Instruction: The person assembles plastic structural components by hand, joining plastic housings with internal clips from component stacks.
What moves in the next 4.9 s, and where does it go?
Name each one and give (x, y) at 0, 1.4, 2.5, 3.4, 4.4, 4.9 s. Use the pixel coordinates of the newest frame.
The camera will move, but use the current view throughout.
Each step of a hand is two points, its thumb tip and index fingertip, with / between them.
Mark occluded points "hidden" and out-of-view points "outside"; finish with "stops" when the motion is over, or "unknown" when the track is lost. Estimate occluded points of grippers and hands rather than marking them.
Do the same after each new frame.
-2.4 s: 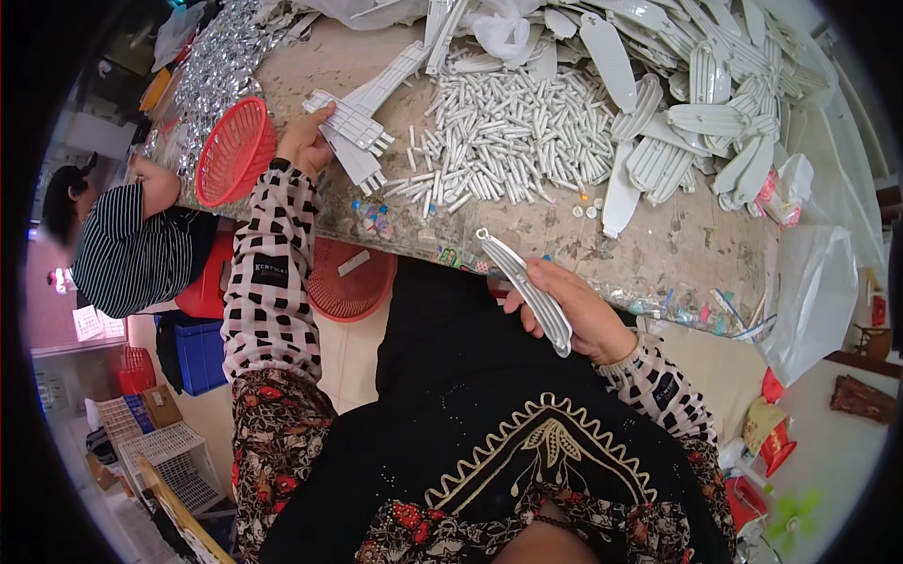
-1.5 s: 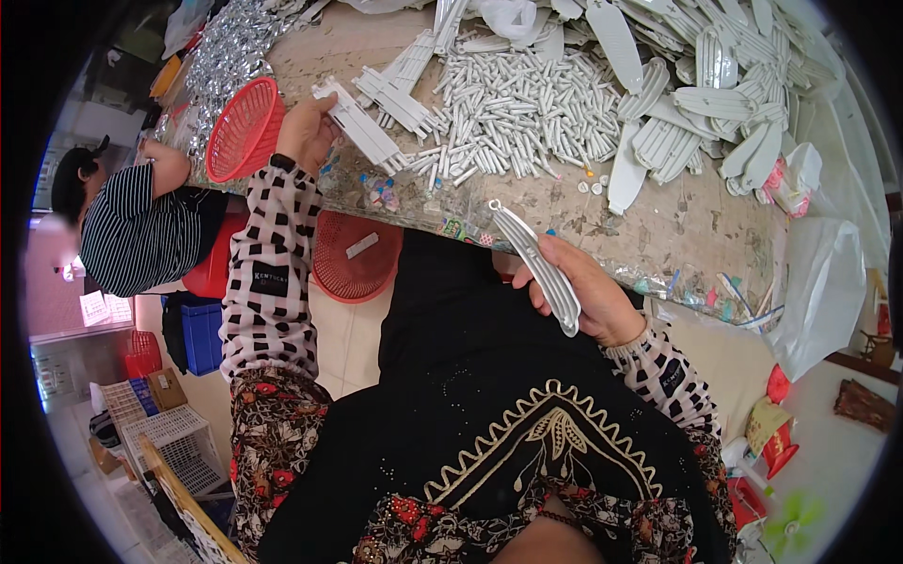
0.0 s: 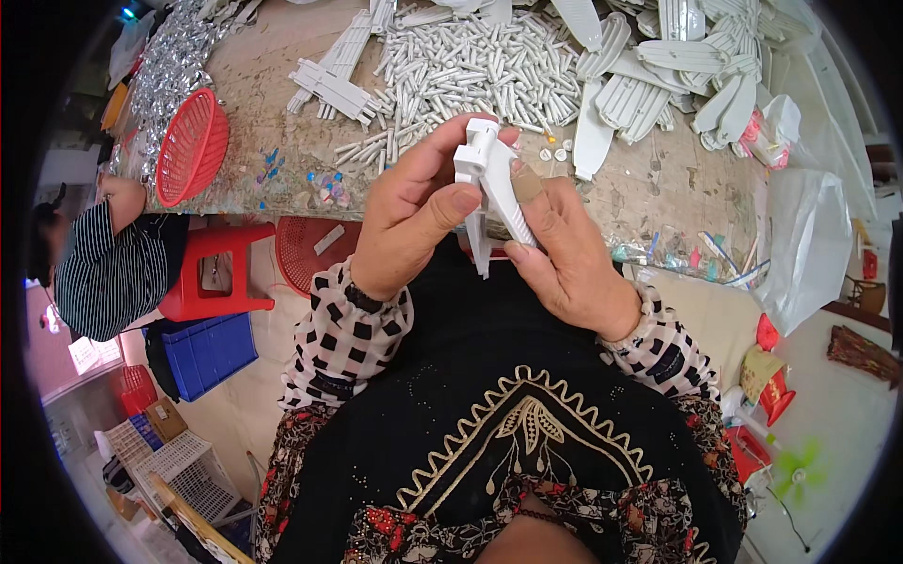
white curved plastic housing: (505, 190) (495, 251) (458, 235) (479, 193) (478, 194) (595, 179)
white pronged plastic clip: (473, 197) (490, 239) (433, 269) (474, 180) (476, 182) hidden
left hand: (471, 191)/(483, 116) (492, 266)/(491, 160) (475, 227)/(473, 223) (459, 218)/(445, 203) (455, 219)/(443, 202) (606, 158)/(605, 149)
right hand: (507, 253)/(508, 180) (520, 247)/(512, 216) (524, 159)/(515, 128) (504, 174)/(495, 145) (502, 155)/(509, 162) (592, 247)/(569, 245)

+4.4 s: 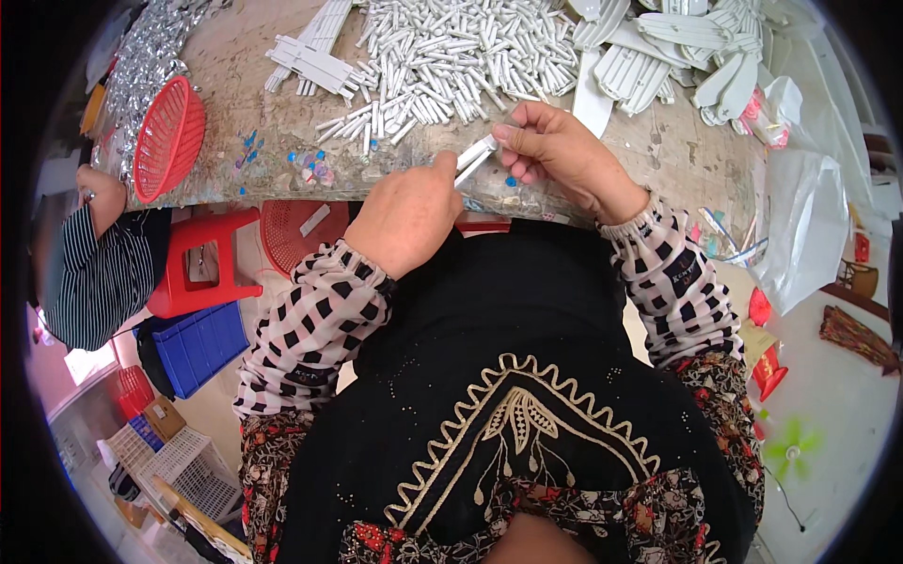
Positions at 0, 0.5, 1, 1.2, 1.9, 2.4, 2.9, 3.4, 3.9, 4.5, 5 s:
white curved plastic housing: (473, 166) (599, 152) (884, 321) (807, 222) hidden hidden hidden hidden hidden hidden hidden
white curved plastic housing: (584, 7) (584, 7) (584, 7) (584, 7) (584, 7) (584, 7) (503, 34) (476, 131) (527, 135) (521, 140) (523, 133)
white pronged plastic clip: (313, 65) (313, 65) (313, 65) (313, 65) (313, 65) (313, 65) (313, 65) (313, 65) (313, 65) (317, 75) (312, 86)
left hand: (448, 194)/(436, 176) (613, 130)/(609, 121) (631, 195)/(634, 189) (619, 207)/(623, 202) (618, 214)/(626, 208) (621, 216)/(625, 209) (493, 72)/(494, 59) (453, 163)/(449, 127) (354, 100)/(341, 89) (316, 46)/(259, 51) (294, 47)/(311, 20)
right hand: (499, 126)/(506, 132) (597, 223)/(570, 220) (815, 293)/(810, 284) (781, 269)/(782, 277) (875, 205)/(862, 209) (653, 19)/(653, 6) (580, 36)/(574, 21) (521, 119)/(481, 108) (538, 140)/(511, 138) stops

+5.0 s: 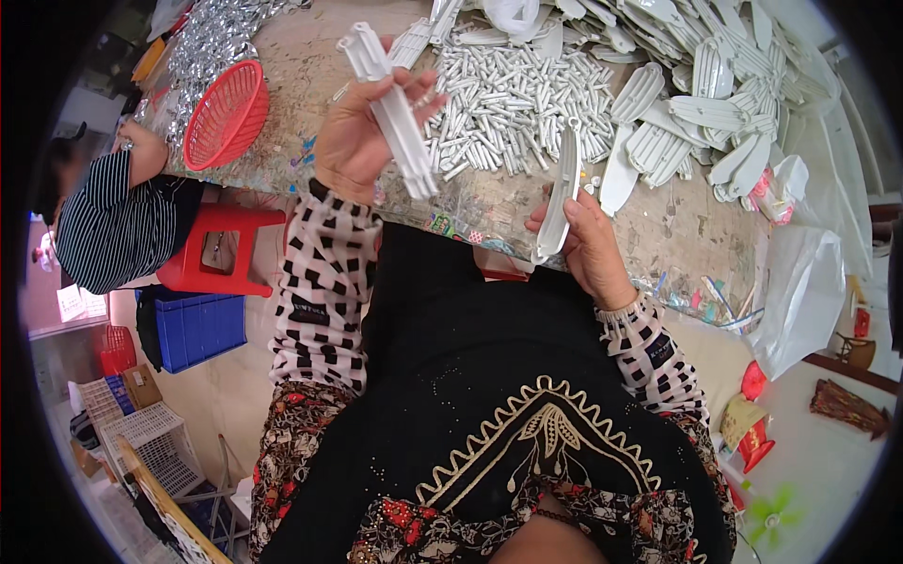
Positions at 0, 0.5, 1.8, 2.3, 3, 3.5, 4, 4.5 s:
white curved plastic housing: (560, 192) (544, 172) (550, 207) (532, 206) (518, 292) (485, 228) (494, 209) (494, 209)
white pronged plastic clip: (391, 113) (508, 191) (518, 225) (506, 199) (521, 275) (476, 218) (491, 198) (491, 198)
left hand: (383, 74)/(397, 51) (477, 138)/(514, 116) (522, 190)/(529, 140) (528, 211)/(529, 153) (515, 312)/(530, 264) (480, 256)/(474, 226) (472, 234)/(477, 195) (467, 235)/(473, 199)
right hand: (568, 200)/(548, 192) (533, 238)/(558, 158) (542, 282)/(556, 196) (520, 278)/(541, 200) (553, 293)/(553, 273) (537, 177)/(538, 165) (546, 203)/(538, 184) (517, 211)/(504, 198)

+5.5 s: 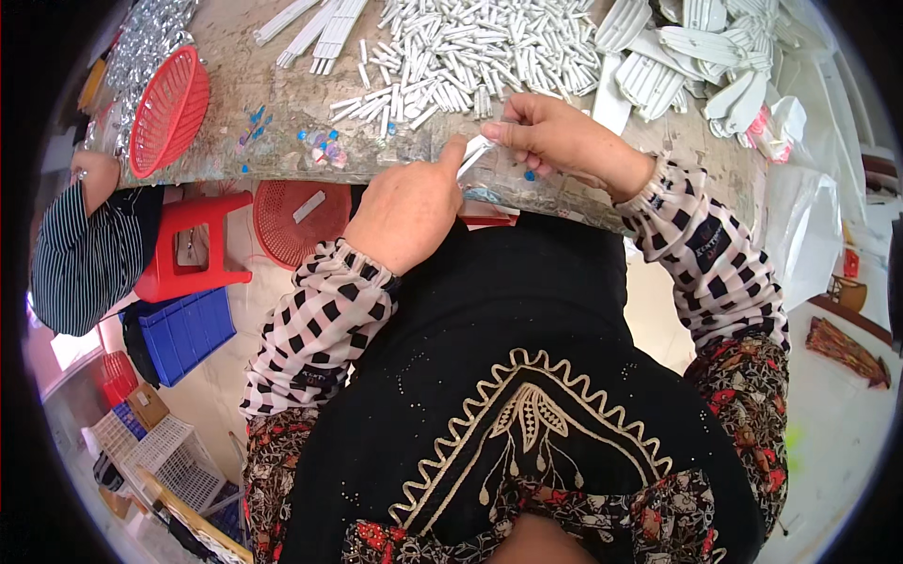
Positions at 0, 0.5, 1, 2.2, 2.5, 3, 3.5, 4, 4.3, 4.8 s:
white curved plastic housing: (476, 157) (548, 155) (820, 235) (773, 246) (856, 274) (751, 246) hidden hidden hidden hidden
white curved plastic housing: (700, 45) (700, 45) (700, 45) (700, 45) (700, 45) (700, 45) (700, 45) (691, 44) (602, 153) (515, 157)
white pronged plastic clip: (337, 34) (337, 34) (337, 34) (337, 34) (337, 34) (337, 34) (337, 34) (337, 34) (337, 34) outside
left hand: (451, 191)/(456, 146) (572, 134)/(561, 97) (619, 203)/(623, 180) (620, 221)/(627, 212) (610, 220)/(618, 211) (612, 221)/(620, 213) (612, 217)/(623, 207) (617, 217)/(625, 207) (586, 134)/(593, 135) (372, 18)/(357, 12)
right hand: (480, 131)/(507, 141) (540, 226)/(516, 202) (790, 290)/(780, 291) (779, 305)/(740, 293) (809, 323)/(801, 295) (761, 289)/(744, 287) (855, 134)/(843, 116) (729, 67)/(714, 39) (627, 179)/(621, 123) (505, 201)/(540, 124)

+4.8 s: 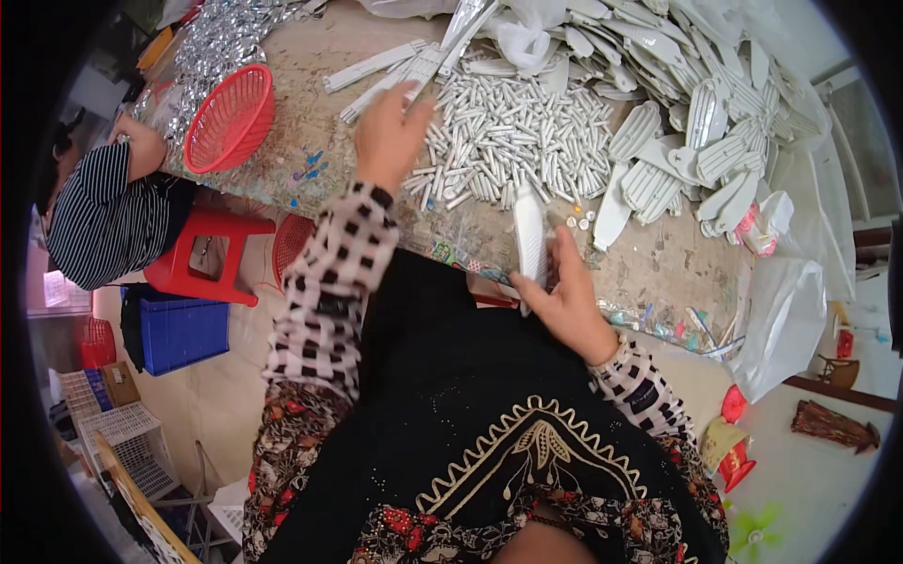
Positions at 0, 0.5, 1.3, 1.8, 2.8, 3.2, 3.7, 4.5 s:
white curved plastic housing: (529, 243) (543, 244) (607, 232) (565, 254) (557, 270) stops
white pronged plastic clip: (419, 73) (406, 92) (489, 243) (523, 262) (515, 273) (522, 276) (521, 279) (538, 265)
left hand: (437, 105)/(424, 94) (410, 128)/(380, 105) (504, 214)/(534, 219) (523, 227)/(534, 185) (518, 246)/(532, 199) (523, 261)/(540, 204) (530, 261)/(538, 208) (546, 289)/(554, 211)
right hand: (518, 277)/(553, 219) (537, 262)/(542, 215) (593, 266)/(588, 200) (548, 309)/(565, 245) (536, 332)/(555, 262) (541, 339)/(559, 269) (533, 331)/(550, 260) (566, 273)/(578, 236)

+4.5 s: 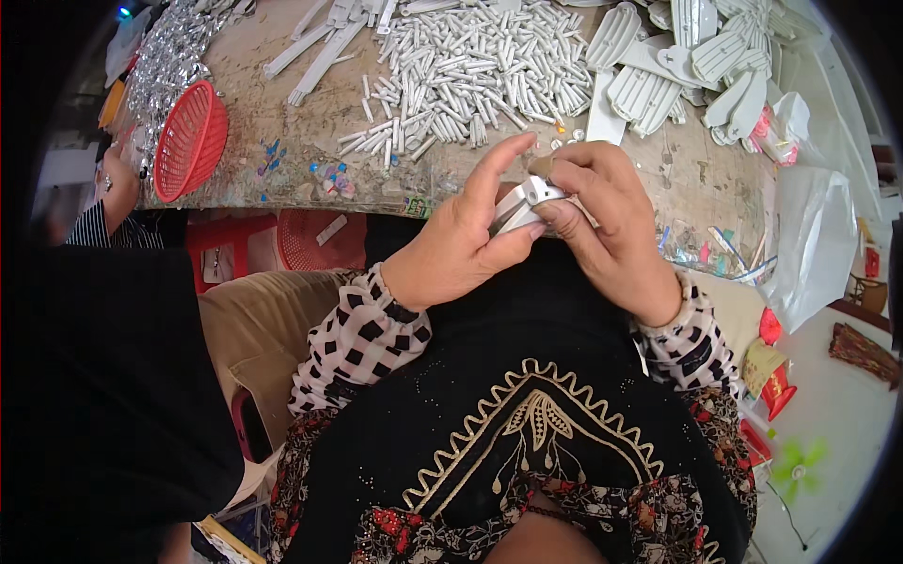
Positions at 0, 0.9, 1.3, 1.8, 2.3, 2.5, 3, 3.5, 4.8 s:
white curved plastic housing: (525, 214) (472, 192) (461, 183) (466, 179) (470, 179) (472, 179) (463, 187) (467, 185) hidden
white pronged plastic clip: (512, 203) (461, 182) (454, 174) (462, 168) (465, 170) (466, 171) (459, 179) hidden hidden
left hand: (532, 230)/(524, 135) (475, 215)/(459, 204) (453, 206)/(431, 199) (453, 205)/(434, 196) (452, 204)/(438, 193) (448, 207)/(433, 199) (452, 209)/(435, 199) (468, 159)/(479, 145) (549, 181)/(557, 191)
right hand: (550, 207)/(554, 159) (517, 127)/(512, 107) (504, 119)/(495, 102) (486, 165)/(479, 144) (487, 180)/(480, 161) (451, 141)/(469, 129) (432, 124)/(445, 130) (507, 200)/(500, 195) (851, 359)/(838, 339)

